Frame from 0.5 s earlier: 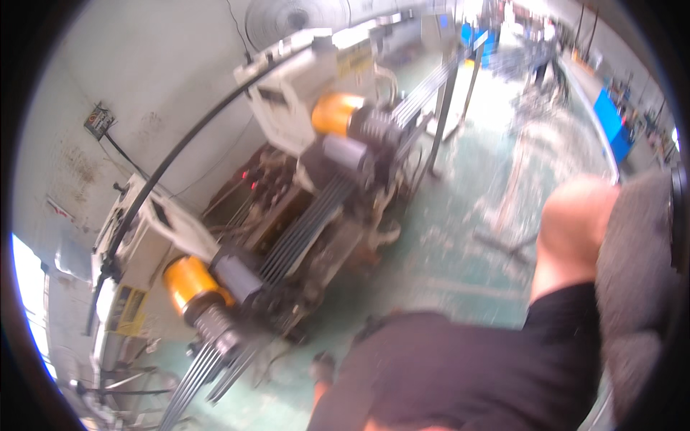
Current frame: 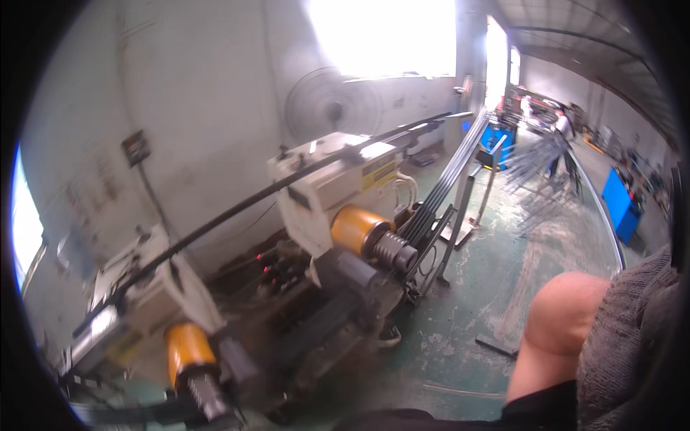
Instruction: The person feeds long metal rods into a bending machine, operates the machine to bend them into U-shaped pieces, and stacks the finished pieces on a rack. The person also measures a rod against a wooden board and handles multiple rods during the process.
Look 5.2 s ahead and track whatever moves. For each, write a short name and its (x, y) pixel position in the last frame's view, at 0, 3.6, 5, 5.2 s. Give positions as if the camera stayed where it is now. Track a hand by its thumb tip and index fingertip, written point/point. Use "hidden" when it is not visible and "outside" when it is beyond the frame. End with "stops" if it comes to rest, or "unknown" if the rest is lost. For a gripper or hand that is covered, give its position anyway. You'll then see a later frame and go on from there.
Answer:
bundle of bent dark metal rods: (318, 329) (358, 316) (531, 410) (601, 382)
left hand: outside/(276, 430) (69, 325)/(65, 315) outside (537, 406)/(520, 388)
right hand: (562, 281)/(575, 269) (368, 94)/(374, 90) (592, 307)/(590, 299) (607, 328)/(608, 325)

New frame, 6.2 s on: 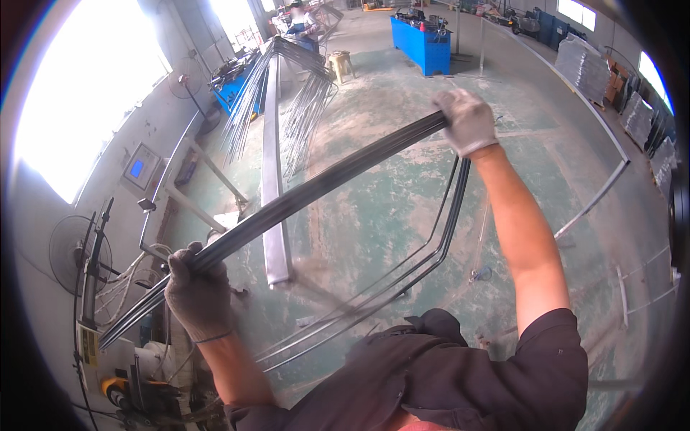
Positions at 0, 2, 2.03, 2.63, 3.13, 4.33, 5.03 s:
bundle of bent dark metal rods: (444, 242) (313, 86) (311, 86) (304, 56) (302, 57) hidden hidden
left hand: (167, 261)/(186, 254) (275, 87)/(269, 83) (275, 86)/(269, 83) (276, 79)/(268, 77) (280, 74)/(271, 74) (280, 72)/(270, 74) (274, 80)/(269, 87)
right hand: (440, 104)/(439, 99) (271, 74)/(267, 74) (270, 75)/(268, 74) (290, 35)/(280, 30) (272, 61)/(269, 59) (267, 63)/(270, 66) (267, 64)/(271, 68)

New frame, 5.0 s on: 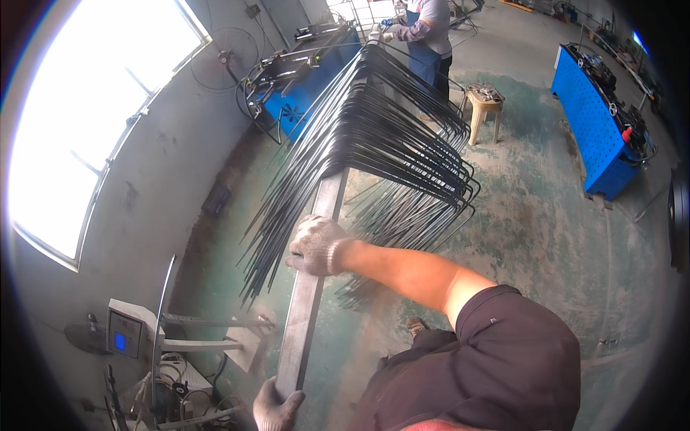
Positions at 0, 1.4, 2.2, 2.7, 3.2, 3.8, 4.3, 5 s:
left hand: (290, 390)/(281, 384) outside outside outside outside outside/(245, 430) outside/(249, 430) outside
right hand: (290, 261)/(306, 254) (280, 322)/(285, 313) (274, 336)/(271, 318) (271, 352)/(280, 339) (459, 141)/(486, 70) outside (269, 326)/(283, 311) (269, 329)/(282, 313)

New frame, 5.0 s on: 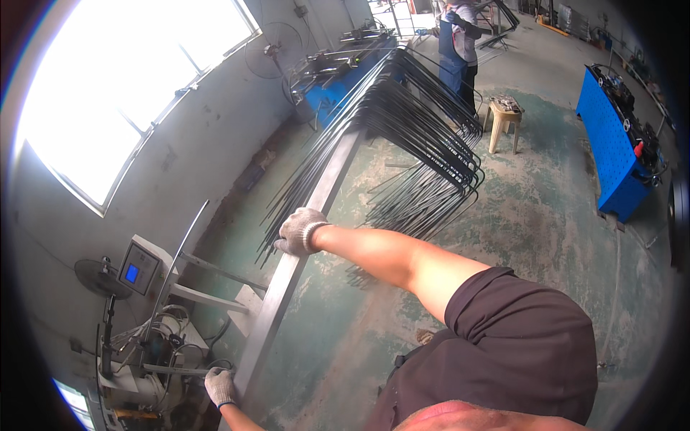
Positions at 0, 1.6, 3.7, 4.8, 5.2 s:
left hand: (224, 372)/(225, 369) outside outside unknown
right hand: (279, 243)/(293, 237) (300, 181)/(303, 172) unknown

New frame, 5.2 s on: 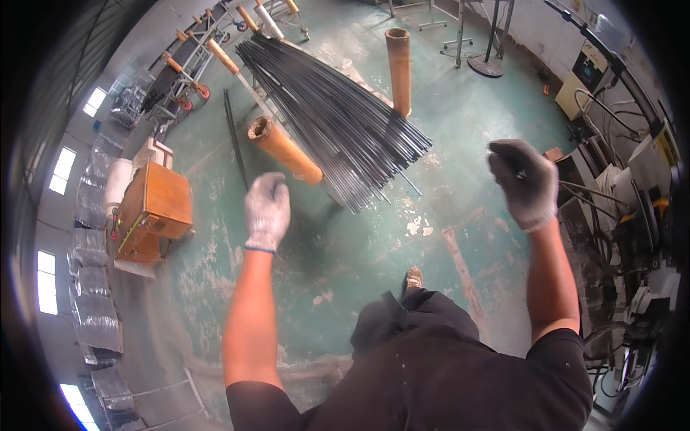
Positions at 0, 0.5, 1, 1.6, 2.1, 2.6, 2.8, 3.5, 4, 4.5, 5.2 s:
left hand: (281, 188)/(281, 181) (274, 119)/(270, 124) (279, 117)/(278, 119) (269, 129)/(268, 126) (267, 124)/(265, 127) (266, 122)/(263, 126) stops
right hand: (492, 163)/(493, 150) (398, 148)/(400, 147) (354, 116)/(358, 119) (338, 103)/(340, 105) (390, 153)/(396, 155) (404, 168)/(411, 154) (398, 159)/(410, 141) (376, 135)/(376, 132) (370, 136)/(371, 134) (363, 135)/(369, 138) (390, 160)/(403, 148)

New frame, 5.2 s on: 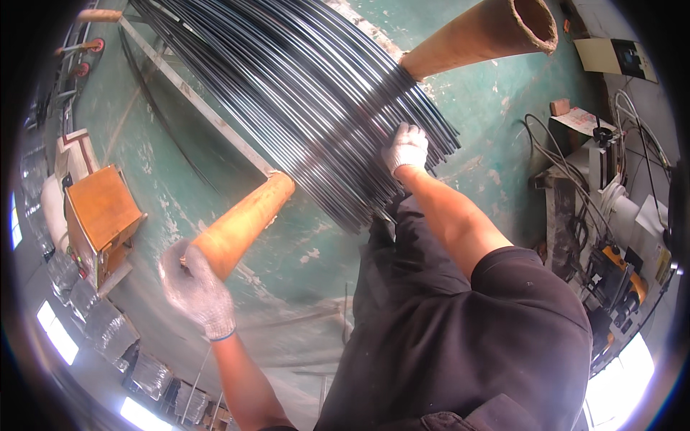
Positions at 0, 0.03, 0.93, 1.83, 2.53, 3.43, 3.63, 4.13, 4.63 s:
bundle of straight dark metal rods: hidden hidden hidden hidden (259, 62) (283, 78) (319, 126) (373, 222) (483, 299)
left hand: (189, 247)/(186, 243) (189, 246)/(185, 243) (200, 245)/(198, 243) (203, 251)/(202, 250) (196, 231)/(195, 230) (258, 227)/(247, 225) (356, 185)/(352, 175) (381, 189)/(386, 195) (505, 288)/(510, 278)
right hand: (386, 144)/(406, 126) (387, 143)/(405, 129) (392, 149)/(393, 150) (388, 154)/(394, 152) (380, 152)/(380, 147) (429, 229)/(440, 219) (463, 313)/(472, 311) (465, 341)/(465, 349) (496, 350)/(496, 351)

